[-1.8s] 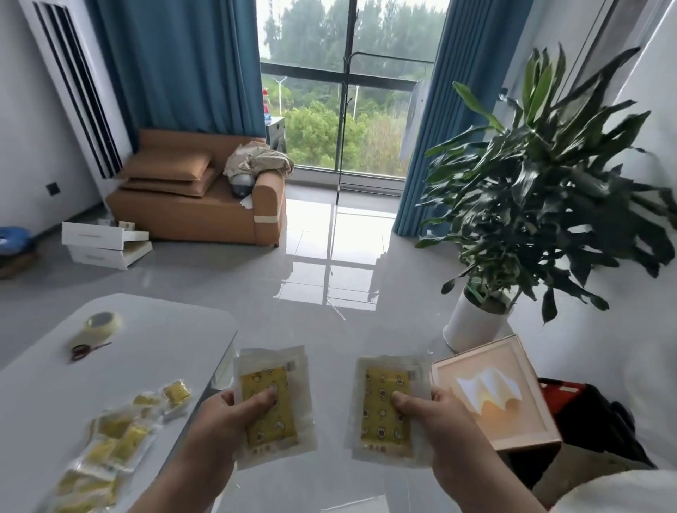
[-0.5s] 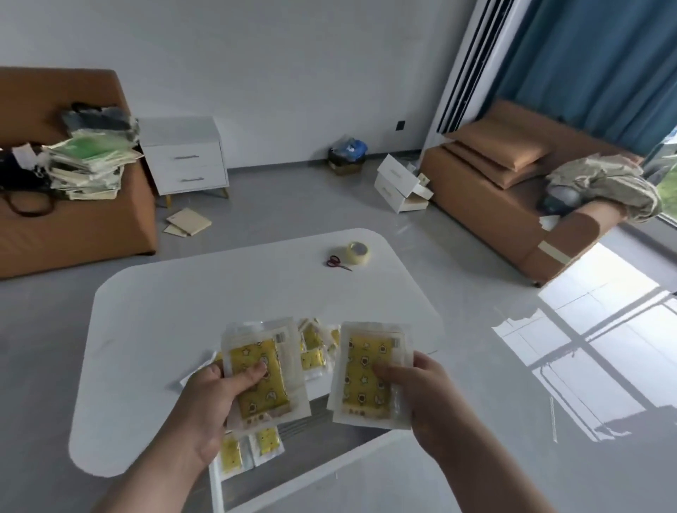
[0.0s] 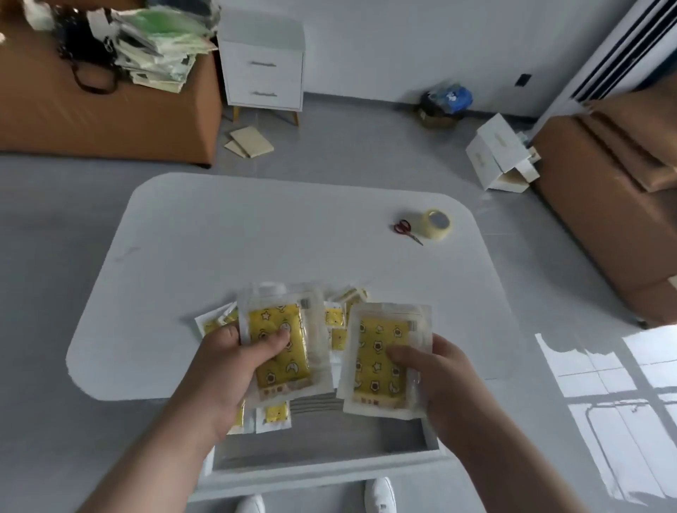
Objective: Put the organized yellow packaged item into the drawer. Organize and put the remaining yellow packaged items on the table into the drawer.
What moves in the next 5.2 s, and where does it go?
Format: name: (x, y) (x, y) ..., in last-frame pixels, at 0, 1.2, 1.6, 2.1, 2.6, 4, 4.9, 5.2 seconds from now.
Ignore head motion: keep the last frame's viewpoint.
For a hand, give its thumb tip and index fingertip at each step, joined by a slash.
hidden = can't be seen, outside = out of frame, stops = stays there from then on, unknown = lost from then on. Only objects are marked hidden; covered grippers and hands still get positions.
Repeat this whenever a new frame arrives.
stack of yellow packets: (281, 345) (285, 357) (288, 408) (294, 431) (299, 409) stops
stack of yellow packets: (383, 360) (333, 358) (337, 391) (344, 425) (331, 410) stops
left hand: (289, 334)/(290, 326) (288, 360)/(289, 345) (287, 409)/(293, 399) (294, 433)/(293, 424) (299, 408)/(298, 402) (296, 435)/(296, 404) (299, 419)/(297, 402) (302, 424)/(298, 408)
right hand: (388, 355)/(385, 340) (335, 354)/(331, 346) (337, 387)/(334, 375) (346, 422)/(342, 414) (335, 405)/(334, 400) (328, 431)/(328, 404) (329, 408)/(327, 389) (330, 409)/(327, 394)

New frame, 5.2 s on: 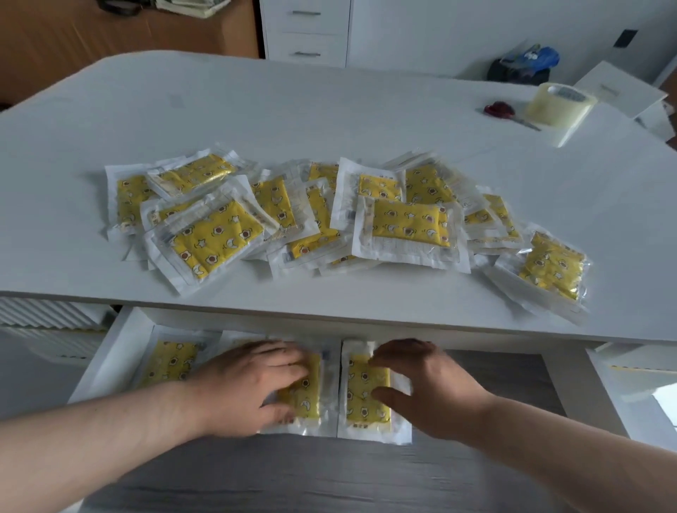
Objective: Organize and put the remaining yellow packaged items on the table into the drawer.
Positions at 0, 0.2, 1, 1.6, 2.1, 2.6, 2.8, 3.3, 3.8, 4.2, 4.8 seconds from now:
stack of yellow packets: (216, 237) (216, 237) (216, 237) (215, 236) (214, 228) (213, 220) (209, 213) (224, 234) (205, 192) (218, 167) (208, 115)
stack of yellow packets: (410, 224) (410, 224) (410, 224) (410, 224) (410, 223) (408, 198) (374, 199) (361, 205) (360, 206) (369, 187) (379, 174)
left hand: (300, 417)/(300, 390) (306, 429)/(314, 398) (195, 194)/(202, 188) (229, 221)/(214, 192) (230, 240)/(210, 186) (229, 222)/(216, 145) (225, 208)/(212, 138) (239, 229)/(216, 187) (209, 179)/(202, 129) (229, 167)/(218, 145) (220, 122)/(191, 101)
right hand: (368, 390)/(363, 364) (386, 392)/(372, 371) (413, 220)/(401, 211) (372, 206)/(367, 195) (368, 228)/(377, 186) (393, 185)/(398, 178) (380, 183)/(404, 186) (358, 182)/(390, 187) (356, 188)/(397, 160) (362, 180)/(367, 150) (372, 168)/(377, 148)

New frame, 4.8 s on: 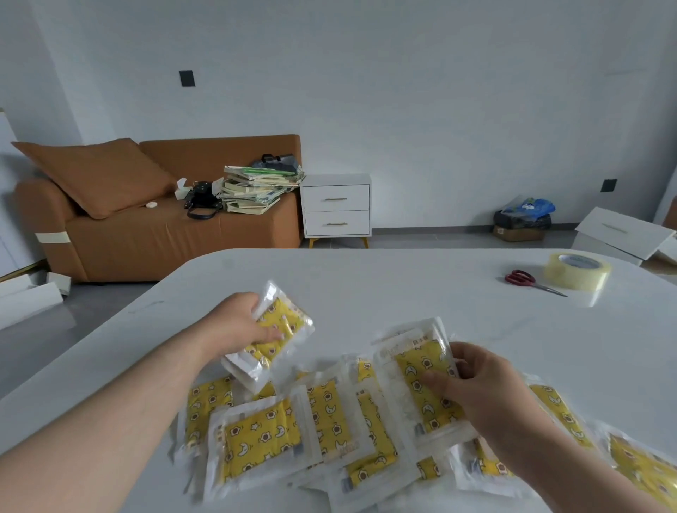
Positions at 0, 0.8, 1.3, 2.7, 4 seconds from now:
stack of yellow packets: (273, 330) (408, 501) outside outside outside
stack of yellow packets: (428, 385) outside outside outside outside
left hand: (282, 333)/(261, 321) outside/(374, 448) outside outside outside
right hand: (420, 380)/(423, 359) outside outside outside outside

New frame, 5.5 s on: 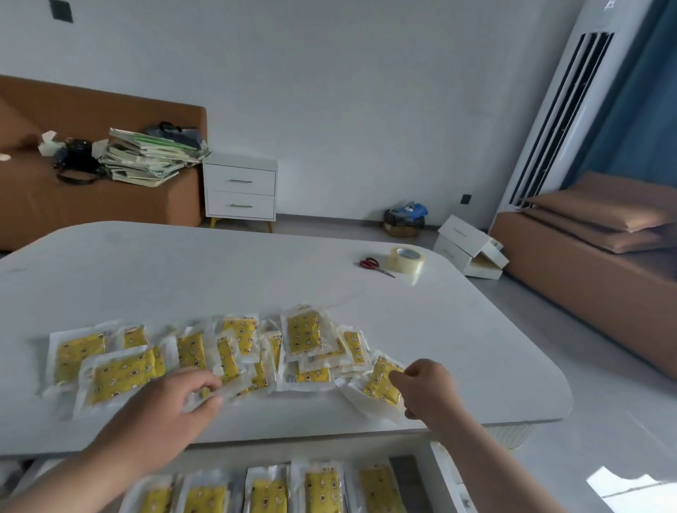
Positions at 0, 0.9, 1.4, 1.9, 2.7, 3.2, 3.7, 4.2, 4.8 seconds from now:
stack of yellow packets: (122, 376) (122, 376) (129, 374) (113, 369) (108, 370) (108, 370) (108, 370) (122, 367) (107, 366)
stack of yellow packets: (385, 382) (393, 369) (364, 326) (302, 332) (303, 332) (308, 324) (313, 322) stops
stack of yellow packets: (191, 352) (191, 352) (191, 352) (191, 352) (198, 348) (205, 349) (221, 350) (192, 361) (192, 361)
left hand: (227, 399)/(234, 391) (96, 345)/(60, 354) (155, 367)/(135, 340) (142, 365)/(125, 343) (186, 350)/(177, 353) (210, 343)/(174, 338) (227, 343)/(198, 342) (135, 376)/(129, 360) (120, 368)/(113, 355)
right hand: (395, 376)/(402, 388) (392, 379)/(393, 378) (367, 332)/(363, 322) (314, 334)/(315, 335) (292, 333)/(319, 325) (295, 328)/(322, 294) (303, 321)/(310, 310) (303, 321)/(310, 310) (314, 321)/(314, 306)

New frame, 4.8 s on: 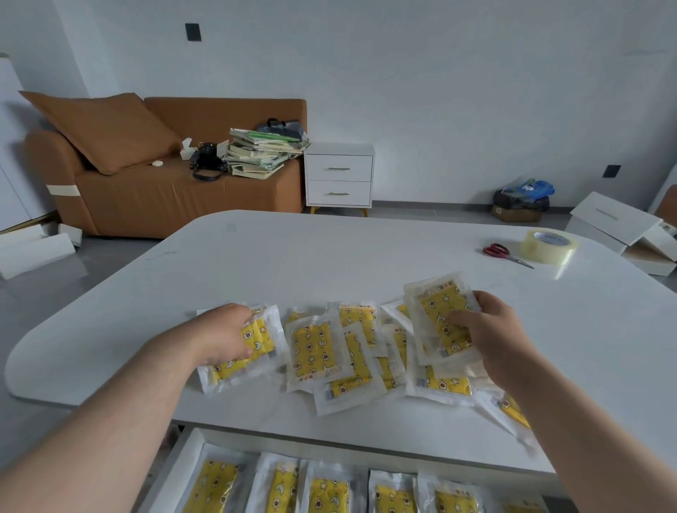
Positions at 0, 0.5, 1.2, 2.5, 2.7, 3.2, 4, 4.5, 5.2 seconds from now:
stack of yellow packets: (243, 348) (218, 357) (182, 507) outside outside outside outside outside hidden
stack of yellow packets: (446, 316) (488, 322) (441, 406) outside outside outside outside outside hidden
left hand: (251, 349)/(245, 335) (238, 347)/(248, 341) (188, 500)/(208, 475) outside outside outside outside outside (299, 357)/(278, 377)
right hand: (449, 317)/(448, 299) (488, 332)/(476, 310) (437, 411)/(437, 374) outside outside outside outside outside (450, 384)/(444, 378)

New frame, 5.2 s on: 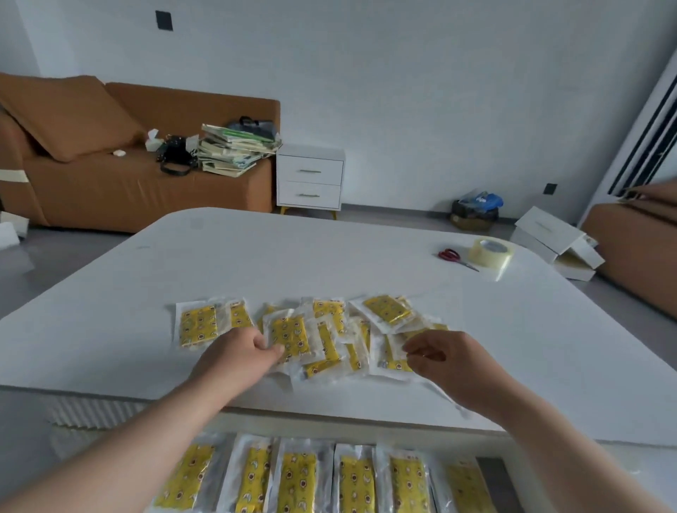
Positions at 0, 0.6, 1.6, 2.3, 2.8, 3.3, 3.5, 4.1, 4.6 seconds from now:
stack of yellow packets: (290, 336) (289, 338) (200, 323) (197, 321) (195, 324) (200, 316) (201, 317) (201, 317) (201, 297)
stack of yellow packets: (410, 341) (417, 340) (418, 344) (443, 333) (395, 291) (374, 304) (373, 305) (387, 293) (426, 295)
left hand: (282, 342)/(263, 360) (306, 332)/(274, 323) (218, 320)/(194, 322) (213, 318)/(194, 314) (198, 328)/(188, 331) (208, 319)/(207, 316) (208, 319)/(207, 313) (208, 319)/(206, 316) (208, 295)/(209, 288)
right hand: (406, 360)/(401, 355) (413, 339)/(409, 320) (413, 355)/(411, 330) (447, 335)/(445, 324) (400, 290)/(399, 287) (375, 301)/(389, 306) (371, 305)/(388, 309) (385, 296)/(390, 292) (426, 298)/(418, 285)

